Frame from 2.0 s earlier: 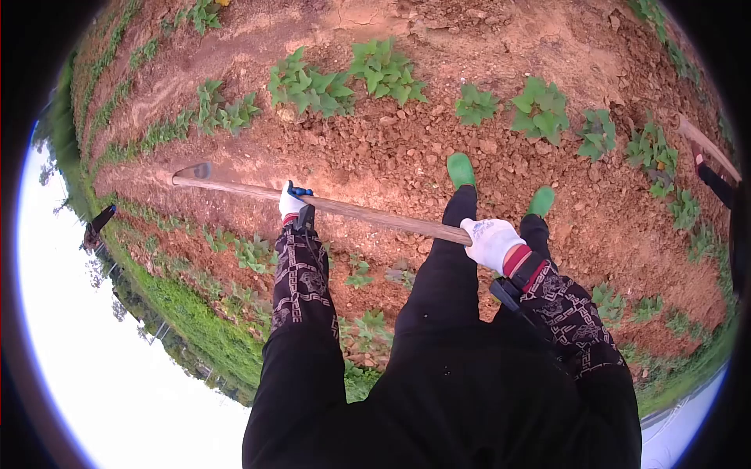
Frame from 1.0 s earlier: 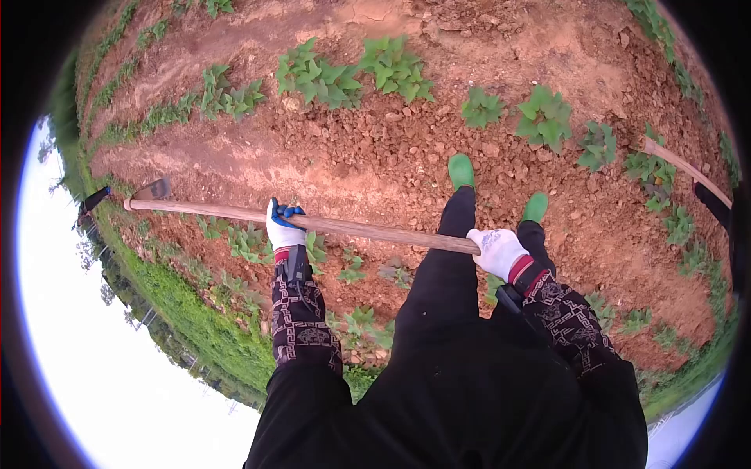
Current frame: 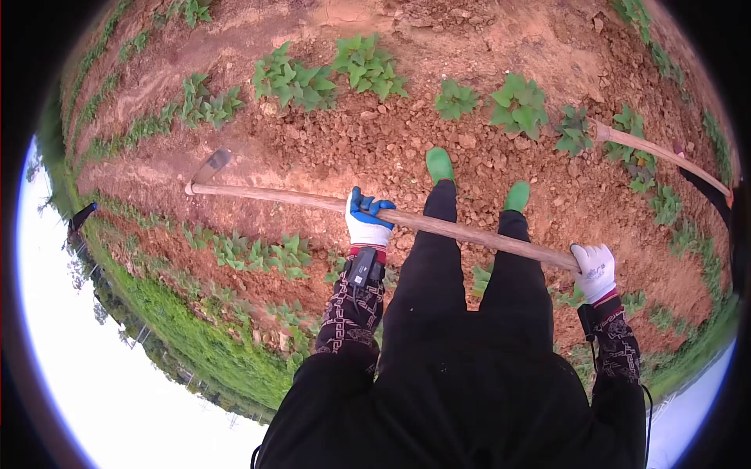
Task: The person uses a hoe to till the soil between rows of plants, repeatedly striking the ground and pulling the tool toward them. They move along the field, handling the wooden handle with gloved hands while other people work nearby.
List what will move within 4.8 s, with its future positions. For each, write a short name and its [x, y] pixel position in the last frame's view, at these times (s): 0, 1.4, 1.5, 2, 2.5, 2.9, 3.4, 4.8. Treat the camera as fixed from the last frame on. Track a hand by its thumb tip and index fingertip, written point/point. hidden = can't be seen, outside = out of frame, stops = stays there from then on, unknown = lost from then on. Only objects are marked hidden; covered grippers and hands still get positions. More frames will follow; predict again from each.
long wooden-handled hoe: [334, 204] [376, 211] [341, 219] [436, 187] [417, 198] [303, 219] [380, 153] [462, 214]
left hand: [355, 188]/[358, 208] [388, 191]/[390, 210] [353, 198]/[357, 215] [430, 172]/[434, 189] [442, 183]/[438, 204] [324, 197]/[328, 221] [400, 144]/[404, 161] [462, 194]/[467, 208]
right hand: [576, 266]/[575, 252] [622, 265]/[623, 255] [586, 262]/[586, 252] [657, 305]/[660, 292] [666, 290]/[670, 276] [567, 264]/[567, 252] [596, 288]/[599, 280] [634, 320]/[637, 313]

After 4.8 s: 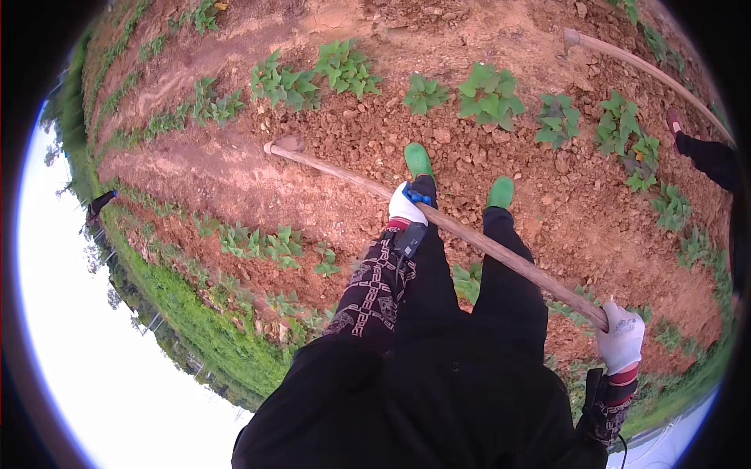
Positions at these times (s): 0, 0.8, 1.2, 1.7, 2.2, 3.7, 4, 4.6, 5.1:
long wooden-handled hoe: [383, 192] [352, 253] [426, 217] [389, 209] [263, 222] [385, 222] [417, 247] [408, 241] [412, 239]
left hand: [404, 179]/[408, 192] [375, 232]/[379, 252] [462, 210]/[465, 221] [418, 202]/[419, 214] [288, 207]/[292, 218] [421, 207]/[421, 220] [453, 227]/[455, 241] [442, 212]/[448, 221] [437, 224]/[444, 230]
right hand: [600, 326]/[604, 317] [591, 303]/[592, 293] [631, 339]/[635, 335] [612, 338]/[616, 332] [486, 276]/[489, 264] [643, 321]/[648, 313] [675, 325]/[679, 319] [678, 331]/[680, 323] [661, 341]/[665, 335]

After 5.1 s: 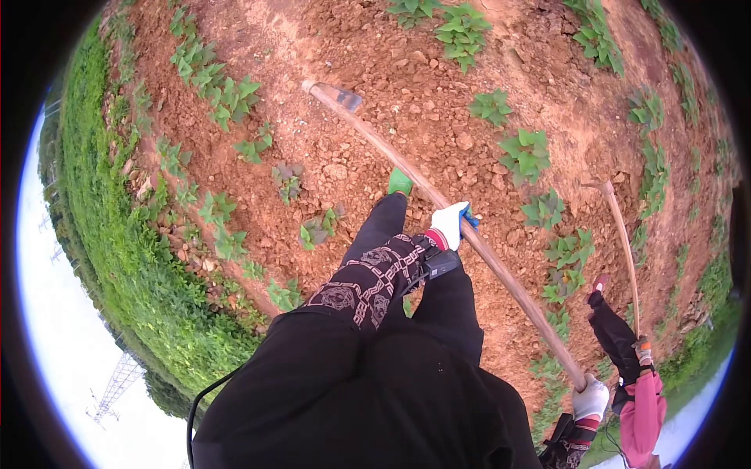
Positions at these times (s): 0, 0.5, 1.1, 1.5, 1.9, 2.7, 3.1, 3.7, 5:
long wooden-handled hoe: [433, 195] [398, 183] [252, 120] [344, 179] [342, 163] [340, 149] [318, 144] [379, 173] [371, 187]
left hand: [465, 202]/[466, 211] [431, 195]/[431, 207] [280, 117]/[281, 133] [366, 180]/[365, 189] [374, 172]/[370, 183] [368, 161]/[363, 171] [347, 148]/[341, 162] [406, 184]/[404, 191] [395, 193]/[391, 204]
right hand: [579, 390]/[584, 386] [543, 410]/[547, 407] [458, 300]/[463, 292] [481, 360]/[489, 353] [498, 342]/[504, 334] [472, 364]/[480, 358] [469, 333]/[476, 327] [495, 376]/[500, 369] [492, 363]/[501, 355]

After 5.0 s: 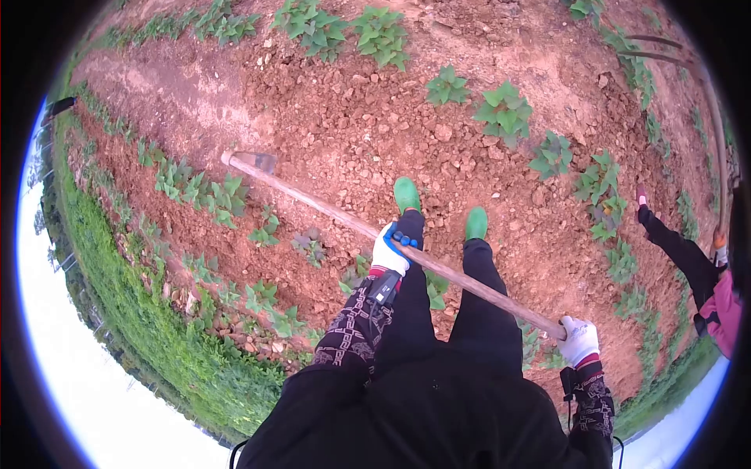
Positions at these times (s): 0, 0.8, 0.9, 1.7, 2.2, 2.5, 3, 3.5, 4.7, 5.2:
long wooden-handled hoe: [364, 229] [390, 250] [394, 255] [311, 234] [416, 247] [405, 236] [384, 237] [397, 238] [422, 278] [383, 290]
left hand: [391, 221]/[392, 233] [405, 238]/[407, 250] [406, 242]/[408, 255] [324, 218]/[331, 234] [420, 233]/[424, 246] [415, 221]/[419, 234] [405, 228]/[409, 243] [429, 231]/[429, 243] [431, 266]/[432, 278] [399, 275]/[402, 294]
right hand: [558, 340]/[564, 329] [565, 355]/[569, 345] [569, 364]/[574, 354] [524, 298]/[526, 292] [589, 347]/[594, 339] [598, 331]/[602, 322] [596, 322]/[598, 314] [603, 345]/[606, 339] [581, 374]/[586, 366] [573, 350]/[575, 341]

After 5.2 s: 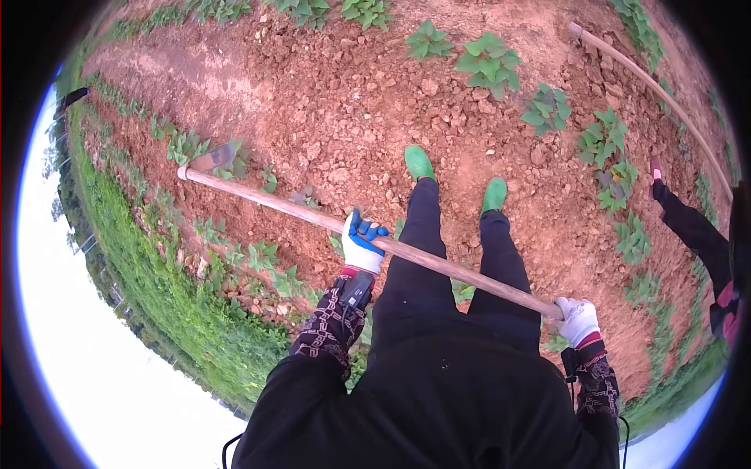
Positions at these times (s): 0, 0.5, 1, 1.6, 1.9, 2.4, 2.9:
long wooden-handled hoe: [331, 223] [403, 210] [272, 188] [390, 212] [409, 215] [297, 221] [432, 228]
left hand: [353, 211]/[355, 230] [433, 205]/[431, 218] [289, 177]/[293, 191] [403, 201]/[401, 215] [423, 200]/[423, 216] [306, 199]/[312, 214] [448, 212]/[446, 226]
right hand: [559, 320]/[560, 309] [601, 341]/[604, 333] [498, 265]/[499, 258] [577, 354]/[583, 347] [600, 329]/[604, 322] [529, 289]/[532, 280] [617, 356]/[621, 349]

